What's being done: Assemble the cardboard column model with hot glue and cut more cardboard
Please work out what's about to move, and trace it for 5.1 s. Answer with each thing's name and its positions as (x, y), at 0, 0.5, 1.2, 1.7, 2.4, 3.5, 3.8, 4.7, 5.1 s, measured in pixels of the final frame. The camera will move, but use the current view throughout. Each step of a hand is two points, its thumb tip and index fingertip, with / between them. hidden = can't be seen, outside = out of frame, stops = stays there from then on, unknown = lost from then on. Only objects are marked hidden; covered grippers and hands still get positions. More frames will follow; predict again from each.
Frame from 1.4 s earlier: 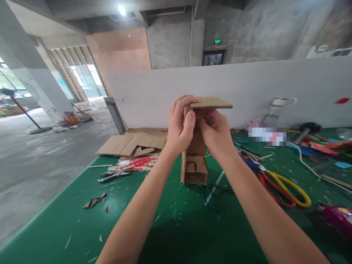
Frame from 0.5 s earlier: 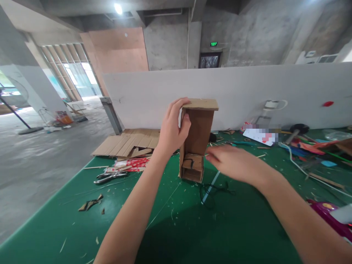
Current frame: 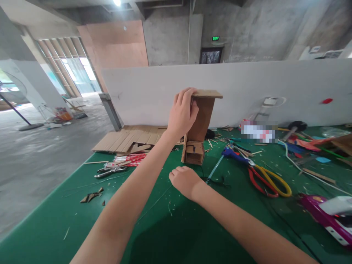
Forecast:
cardboard column model: (198, 129) (198, 129) (195, 130) (193, 129) (193, 129) (193, 129) (193, 130) (192, 122) (192, 122)
thin pale stick: (157, 201) (160, 201) (165, 201) hidden hidden (221, 107) (212, 106) (209, 109) (212, 112)
left hand: (197, 102)/(200, 92) (197, 103)/(199, 93) (187, 113)/(193, 96) (183, 130)/(172, 110) (199, 142)/(203, 145) (173, 112)/(176, 109) (182, 119)/(180, 108) (203, 131)/(202, 122) (206, 129)/(208, 135)
right hand: (177, 180)/(173, 180) (166, 185)/(166, 187) (194, 175)/(192, 177) (244, 136)/(235, 147) (203, 135)/(202, 137) (202, 139)/(202, 142) (199, 142)/(198, 144) (197, 148)/(198, 151) (199, 148)/(199, 151)

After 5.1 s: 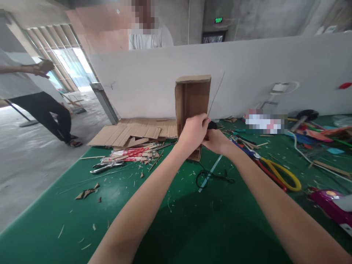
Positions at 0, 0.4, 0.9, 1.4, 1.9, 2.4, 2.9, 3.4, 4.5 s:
thin pale stick: (215, 98) (210, 104) (212, 99) (212, 106) (212, 107) (210, 107) (209, 107) hidden (214, 102)
left hand: (208, 119)/(210, 126) (204, 119)/(207, 124) (205, 121)/(207, 122) (196, 164)/(196, 162) (195, 155)/(197, 152) (195, 156)/(196, 155) (194, 170)/(193, 169) (209, 128)/(208, 119) (206, 128)/(208, 128)

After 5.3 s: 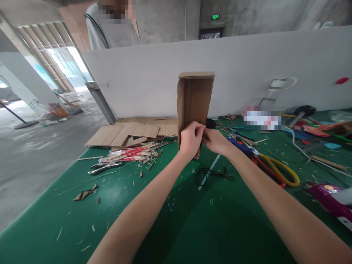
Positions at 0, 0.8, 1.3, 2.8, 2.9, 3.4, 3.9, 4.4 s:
left hand: (203, 127)/(204, 130) (201, 127)/(202, 131) (201, 127)/(203, 130) (183, 147)/(184, 143) (182, 146)/(183, 143) (181, 147)/(183, 145) (182, 147)/(182, 143) (180, 146)/(179, 146)
right hand: (202, 136)/(198, 137) (200, 138)/(198, 140) (200, 137)/(197, 140) (189, 140)/(189, 141) (190, 140)/(189, 140) (187, 141)/(188, 140) (189, 144)/(188, 144) (192, 146)/(187, 142)

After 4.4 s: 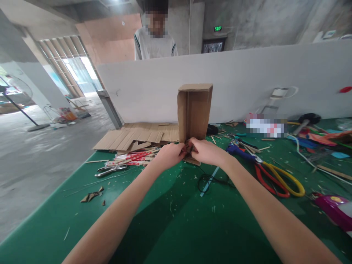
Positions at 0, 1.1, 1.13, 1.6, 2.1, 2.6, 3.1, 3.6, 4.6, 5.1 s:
cardboard column model: (194, 124) (190, 124) (190, 124) (194, 123) (191, 125) (190, 126) (189, 121) (192, 131) (195, 136) (195, 139)
black cord: (209, 181) (209, 181) (209, 181) (208, 179) (201, 230) (203, 194) stops
left hand: (183, 152)/(182, 152) (190, 156)/(185, 161) (190, 156)/(185, 161) (207, 173)/(195, 183) (203, 203)/(196, 213) (167, 76)/(158, 57) (193, 95)/(204, 77) (199, 91)/(207, 84) (207, 84)/(209, 87) (209, 88)/(210, 88)
right hand: (194, 152)/(190, 148) (190, 156)/(187, 151) (190, 156)/(187, 151) (191, 154)/(187, 150) (199, 152)/(190, 149) (195, 118)/(201, 107) (196, 102)/(188, 102) (203, 96)/(192, 98) (205, 100)/(197, 100) (207, 91)/(201, 101)

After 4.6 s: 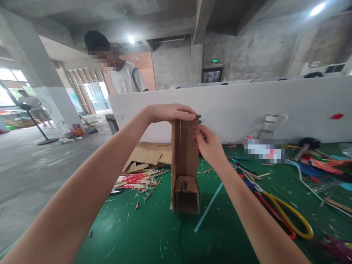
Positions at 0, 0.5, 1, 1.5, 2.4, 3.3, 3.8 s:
cardboard column model: (186, 164) (186, 168) (187, 159) (192, 156) (190, 158) (187, 160) (187, 161)
left hand: (194, 120)/(199, 119) (195, 125)/(200, 121) (198, 127)/(202, 119) (200, 128)/(204, 117) (196, 128)/(203, 119) stops
right hand: (196, 131)/(190, 129) (195, 126)/(192, 132) (197, 125)/(193, 129) (198, 125)/(192, 126) (192, 155)/(191, 156) (198, 126)/(191, 136) (201, 128)/(193, 138)

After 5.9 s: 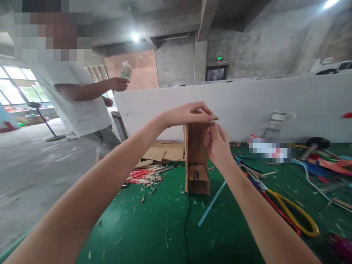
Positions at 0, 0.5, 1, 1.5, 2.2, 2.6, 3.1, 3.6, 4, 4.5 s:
left hand: (214, 119)/(212, 117) (214, 123)/(213, 117) (216, 127)/(213, 120) (216, 119)/(213, 119) (213, 118)/(211, 118) (214, 116)/(210, 120) (217, 121)/(213, 120) (219, 122)/(212, 120) (217, 121)/(214, 120) (213, 124)/(210, 119)
right hand: (212, 120)/(209, 132) (211, 121)/(208, 131) (212, 123)/(208, 130) (210, 121)/(210, 127) (209, 121)/(210, 128) (208, 122)/(206, 125) (210, 121)/(209, 126) (209, 122)/(211, 127) (208, 124)/(204, 127) (207, 123)/(204, 127)

